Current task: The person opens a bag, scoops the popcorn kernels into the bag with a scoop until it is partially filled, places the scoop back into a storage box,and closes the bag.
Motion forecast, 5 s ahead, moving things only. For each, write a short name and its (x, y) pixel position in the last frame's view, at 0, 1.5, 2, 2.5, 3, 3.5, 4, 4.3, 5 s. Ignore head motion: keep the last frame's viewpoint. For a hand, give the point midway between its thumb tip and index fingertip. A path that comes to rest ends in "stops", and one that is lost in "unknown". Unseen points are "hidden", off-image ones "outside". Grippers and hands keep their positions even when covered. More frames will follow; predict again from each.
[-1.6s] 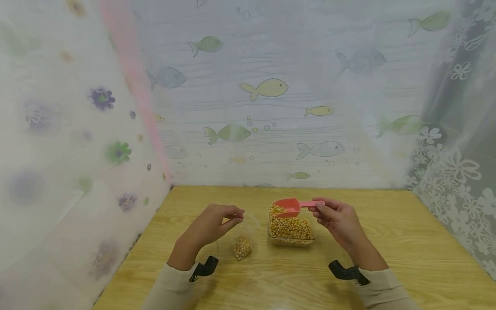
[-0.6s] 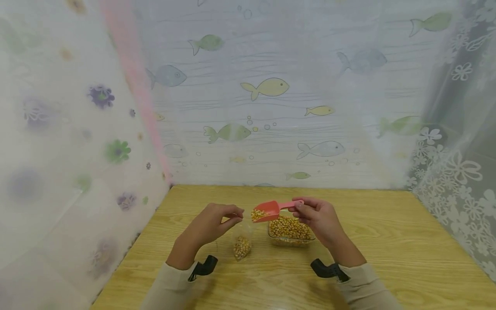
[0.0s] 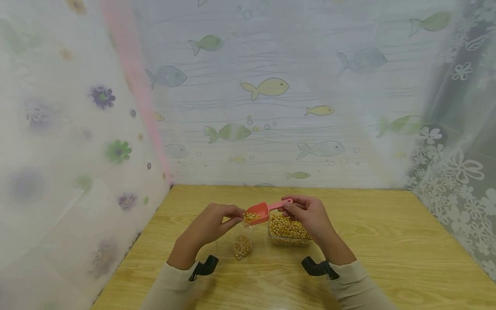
pink plastic scoop: (260, 213) (257, 215) (257, 216) (267, 214) (282, 207) (298, 211) (309, 215) (315, 218) (308, 218)
right hand: (281, 201) (272, 205) (273, 206) (283, 199) (300, 194) (315, 197) (323, 200) (323, 202) (322, 205)

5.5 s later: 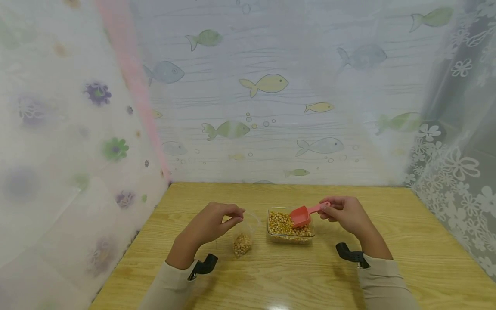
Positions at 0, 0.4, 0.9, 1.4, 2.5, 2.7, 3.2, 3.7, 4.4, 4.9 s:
pink plastic scoop: (302, 216) (300, 217) (299, 217) (296, 217) (297, 215) (297, 214) (299, 211) (296, 208) (287, 205) (275, 209)
right hand: (319, 204) (319, 206) (318, 207) (314, 208) (317, 206) (318, 206) (318, 204) (317, 200) (309, 197) (298, 199)

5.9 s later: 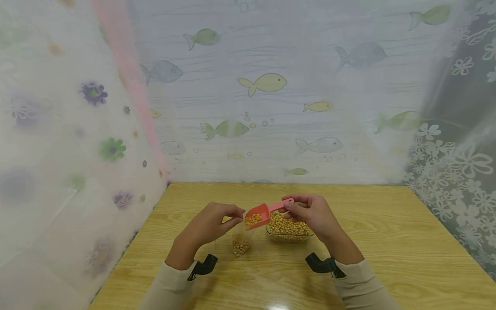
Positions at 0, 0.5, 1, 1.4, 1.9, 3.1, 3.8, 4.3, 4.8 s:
pink plastic scoop: (259, 214) (259, 219) (258, 219) (259, 220) (272, 208) (302, 216) (308, 221) (303, 222) (300, 221)
right hand: (282, 201) (280, 205) (275, 209) (276, 209) (295, 196) (319, 202) (317, 207) (318, 208) (318, 212)

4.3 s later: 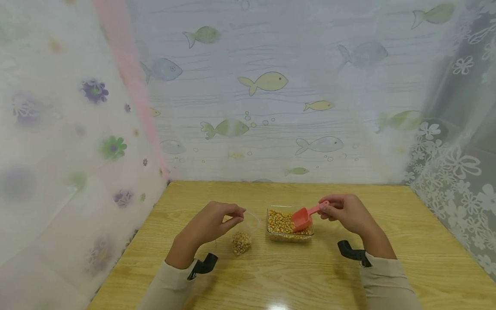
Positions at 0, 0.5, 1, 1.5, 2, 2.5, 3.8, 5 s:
pink plastic scoop: (303, 219) (299, 218) (299, 219) (298, 219) (298, 218) (299, 216) (296, 209) (283, 203)
right hand: (318, 206) (318, 209) (317, 211) (318, 211) (318, 211) (319, 211) (317, 205) (307, 196)

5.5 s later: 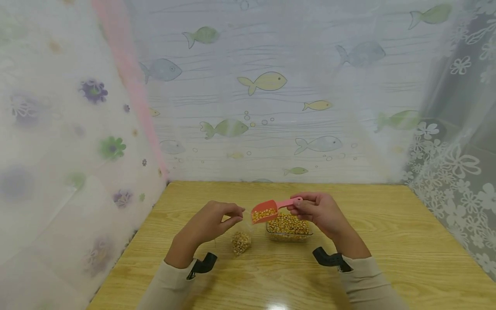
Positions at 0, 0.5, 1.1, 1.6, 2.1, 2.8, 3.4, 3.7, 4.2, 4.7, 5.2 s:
pink plastic scoop: (267, 210) (258, 214) (256, 214) (256, 212) (265, 211) (286, 210) (305, 215) (308, 216) (303, 218) (299, 219) (298, 219)
right hand: (291, 200) (280, 201) (276, 203) (275, 202) (287, 202) (307, 202) (320, 204) (321, 205) (317, 208) stops

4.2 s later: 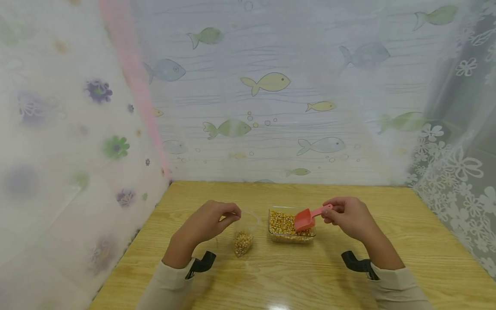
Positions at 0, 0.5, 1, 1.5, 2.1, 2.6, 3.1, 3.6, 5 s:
pink plastic scoop: (305, 220) (301, 220) (300, 220) (296, 220) (296, 219) (295, 219) (290, 219) stops
right hand: (320, 209) (319, 209) (319, 211) (315, 211) (315, 211) (315, 211) (310, 211) stops

